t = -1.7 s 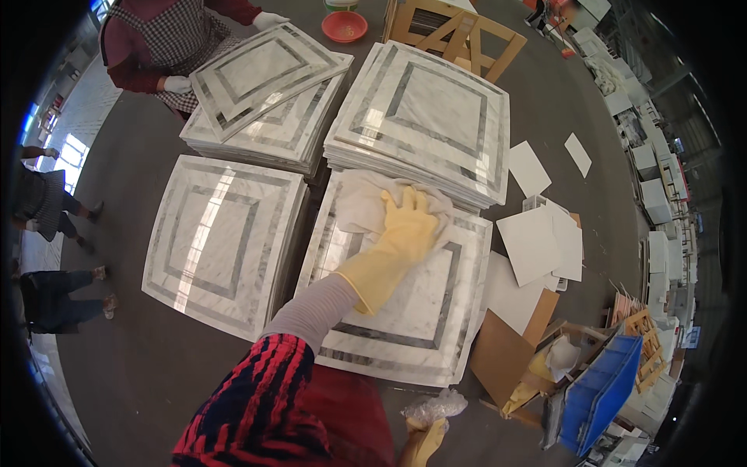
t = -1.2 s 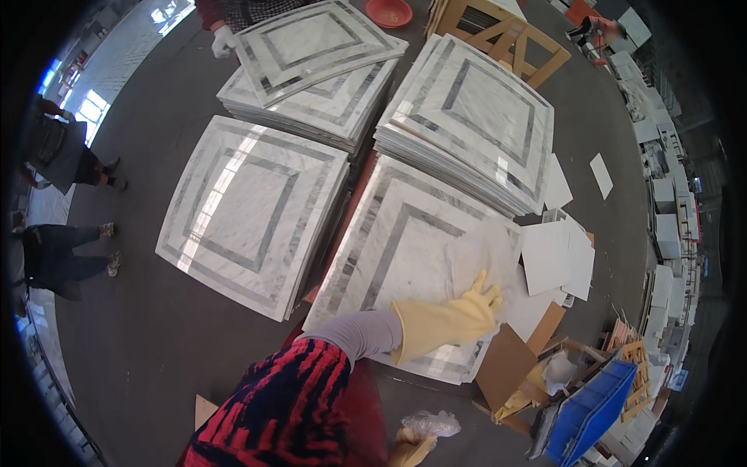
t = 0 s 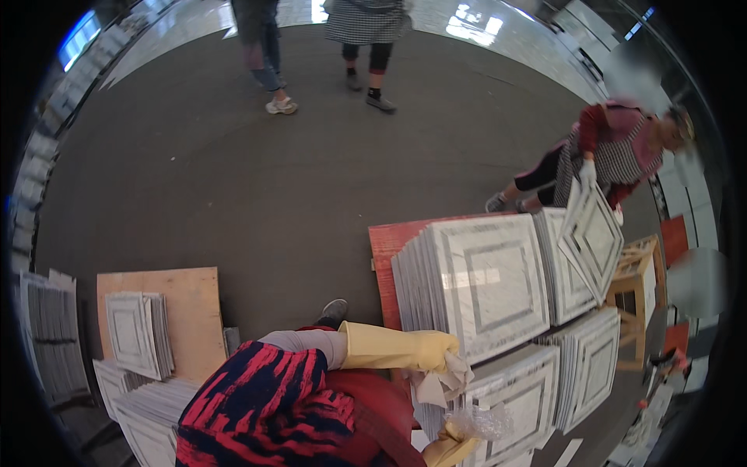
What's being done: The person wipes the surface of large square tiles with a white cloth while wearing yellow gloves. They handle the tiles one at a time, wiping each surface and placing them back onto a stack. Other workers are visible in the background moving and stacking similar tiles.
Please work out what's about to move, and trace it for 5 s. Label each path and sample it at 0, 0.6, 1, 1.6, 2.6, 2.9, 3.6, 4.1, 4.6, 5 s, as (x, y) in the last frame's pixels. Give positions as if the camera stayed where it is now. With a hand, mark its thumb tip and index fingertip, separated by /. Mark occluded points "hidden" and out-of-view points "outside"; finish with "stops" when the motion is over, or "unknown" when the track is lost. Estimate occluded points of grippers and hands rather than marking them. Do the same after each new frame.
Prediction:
white wiping cloth: (441, 381) (280, 266) (248, 334) (232, 361) (170, 229) (206, 152) (280, 80) (320, 78) (380, 70) (401, 95)
crumpled clear plastic bag: (479, 423) (386, 191) (306, 212) (203, 304) hidden hidden hidden hidden (189, 376) (189, 376)
left hand: (438, 373)/(446, 363) (279, 274)/(271, 269) (249, 338)/(240, 343) (233, 366)/(229, 375) (182, 218)/(183, 210) (207, 150)/(215, 143) (275, 75)/(291, 77) (315, 72)/(333, 79) (387, 78)/(395, 87) (401, 88)/(406, 97)
right hand: (464, 425)/(468, 418) (373, 198)/(367, 197) (283, 207)/(283, 221) (175, 300)/(184, 300) (297, 223)/(302, 227) (321, 218)/(324, 222) (329, 231)/(327, 233) (333, 213)/(333, 216) (378, 187)/(372, 189) (363, 198)/(355, 199)

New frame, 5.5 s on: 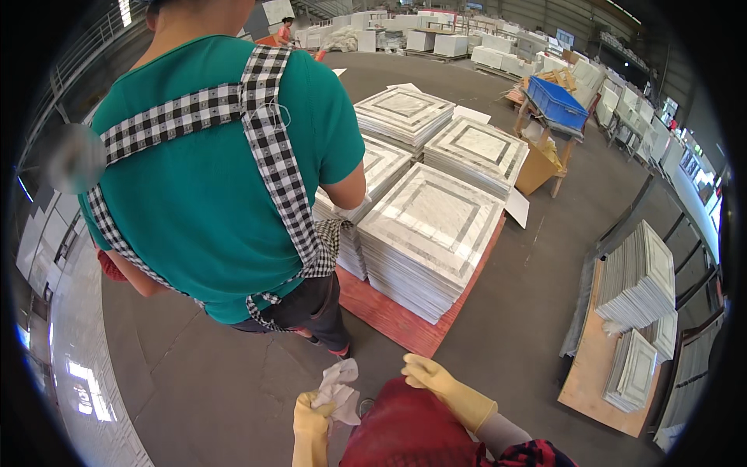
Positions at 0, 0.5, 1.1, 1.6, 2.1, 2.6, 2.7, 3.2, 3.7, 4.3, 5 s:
white wiping cloth: (338, 391) (326, 357) (365, 270) (350, 203) (366, 200) (370, 193) (361, 198) (301, 178) (348, 182) (378, 157) (395, 163)
left hand: (333, 404)/(330, 395) (330, 370)/(323, 364) (346, 308)/(344, 289) (314, 268)/(317, 264) (281, 263)/(283, 263) (275, 222)/(280, 222) (275, 212)/(279, 213) (287, 188)/(289, 193) (299, 175)/(297, 175) stops
right hand: (409, 366)/(406, 358) (321, 371)/(311, 365) (361, 272)/(363, 257) (340, 215)/(343, 199) (365, 191)/(370, 177) (364, 193)/(379, 179) (349, 204)/(368, 188) (290, 187)/(296, 177) (340, 189)/(345, 180) (365, 169)/(372, 160) (394, 162)/(405, 156)

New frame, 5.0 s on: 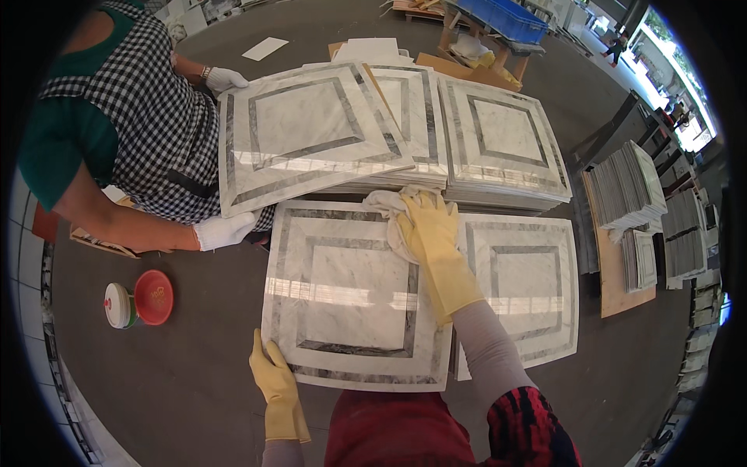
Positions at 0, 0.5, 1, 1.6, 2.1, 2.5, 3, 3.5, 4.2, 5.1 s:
white wiping cloth: (403, 217) (430, 217) (435, 346) (419, 234) (307, 223) (310, 265) (302, 329) (368, 268) (426, 365) (396, 255)
left hand: (270, 341)/(258, 330) (270, 340)/(258, 330) (275, 340)/(261, 329) (273, 343)/(261, 333) (277, 346)/(263, 334) (277, 341)/(263, 328) (245, 382)/(246, 366) (258, 425)/(261, 416) (258, 386)/(258, 375) (279, 334)/(261, 318)
right hand: (402, 218)/(409, 196) (441, 219)/(446, 197) (436, 365)/(445, 334) (404, 248)/(422, 222) (290, 226)/(286, 202) (290, 286)/(275, 263) (302, 336)/(286, 321) (321, 274)/(325, 244) (429, 383)/(412, 365) (368, 265)/(372, 234)

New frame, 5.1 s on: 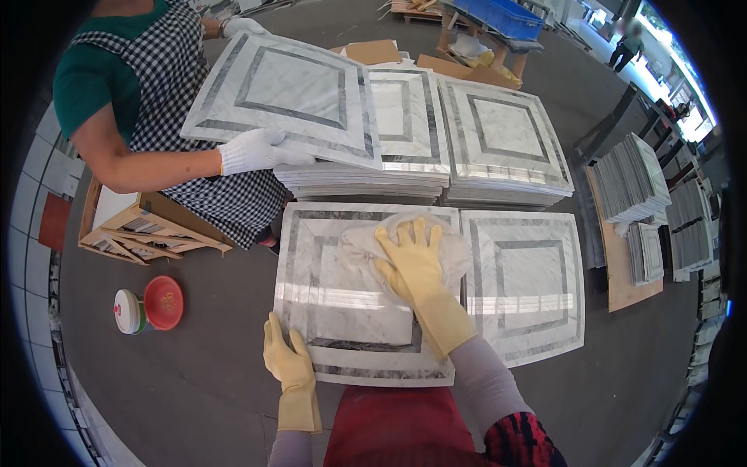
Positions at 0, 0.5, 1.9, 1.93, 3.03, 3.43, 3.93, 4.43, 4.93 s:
white wiping cloth: (405, 251) (451, 204) (409, 349) (410, 334) (312, 314) (344, 264) (374, 286) (350, 344) (444, 275)
left hand: (291, 331)/(273, 315) (295, 330)/(276, 313) (288, 327)/(271, 311) (288, 328)/(271, 312) (273, 341)/(255, 327) (264, 400)/(256, 390) (296, 413)/(294, 404) (279, 409)/(276, 398) (277, 437)/(277, 431)
right hand: (379, 260)/(382, 231) (459, 196)/(463, 181) (429, 352)/(419, 327) (428, 337)/(420, 312) (285, 334)/(268, 318) (347, 269)/(331, 244) (365, 292)/(358, 261) (360, 350)/(345, 331) (444, 292)/(461, 268)

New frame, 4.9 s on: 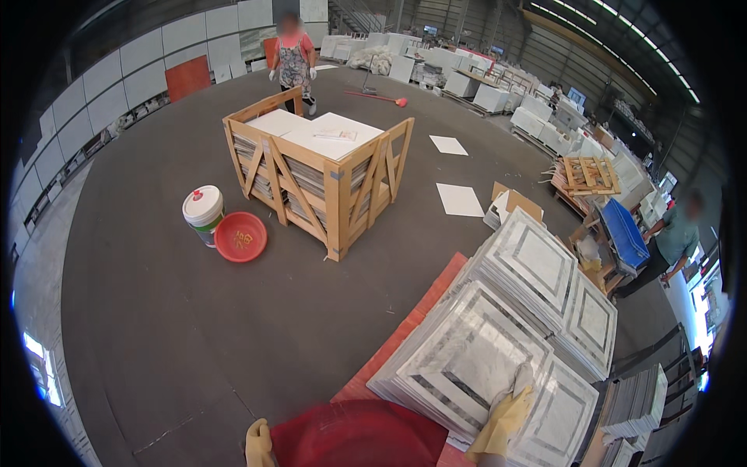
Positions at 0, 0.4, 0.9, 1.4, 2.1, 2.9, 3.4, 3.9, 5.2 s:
white wiping cloth: (516, 385) (460, 352) (466, 323) (484, 304) (481, 317) (552, 303) (535, 276) (557, 279) (560, 263)
left hand: (263, 423)/(264, 418) (247, 415)/(249, 411) (265, 390)/(266, 387) (342, 302)/(343, 303) (389, 250)/(390, 255) (496, 217)/(504, 214) (512, 231)/(518, 233) (516, 230)/(516, 238) (519, 232)/(519, 236)
right hand: (509, 396)/(528, 386) (449, 371)/(469, 350) (463, 329)/(477, 312) (487, 311)/(497, 298) (493, 316)/(501, 317) (545, 302)/(559, 304) (527, 275)/(538, 276) (552, 281)/(564, 284) (558, 259)/(567, 260)

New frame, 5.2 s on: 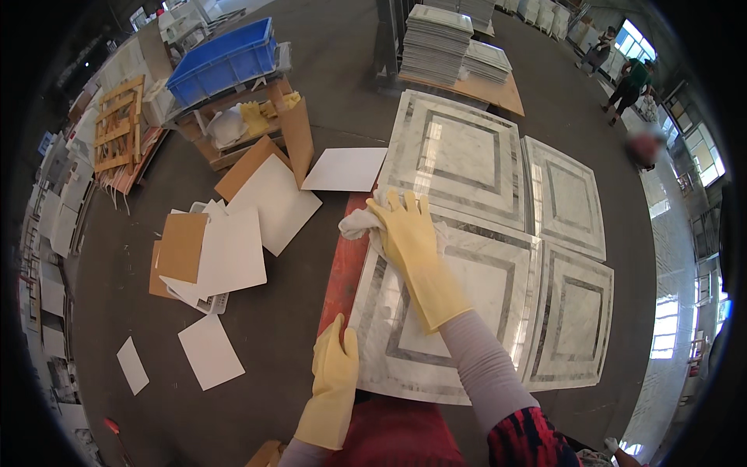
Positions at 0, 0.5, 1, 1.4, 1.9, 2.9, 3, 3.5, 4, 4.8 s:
white wiping cloth: (381, 225) (410, 209) (514, 232) (496, 327) (339, 351) (386, 215) (379, 210) (386, 203) (339, 358) (522, 373)
left hand: (347, 332)/(335, 318) (340, 328)/(328, 320) (343, 323)/(332, 315) (342, 322)/(335, 315) (286, 326)/(306, 305) (333, 338)/(337, 325) (331, 340)/(336, 328) (336, 337)/(338, 325) (297, 342)/(312, 321) (356, 342)/(333, 317)
right hand: (372, 229)/(366, 205) (418, 216)/(413, 192) (522, 238)/(524, 218) (502, 348)/(509, 319) (333, 367)/(323, 342) (391, 213)/(383, 188) (381, 203)/(378, 188) (386, 204)/(387, 197) (352, 377)/(334, 363) (525, 385)/(533, 364)

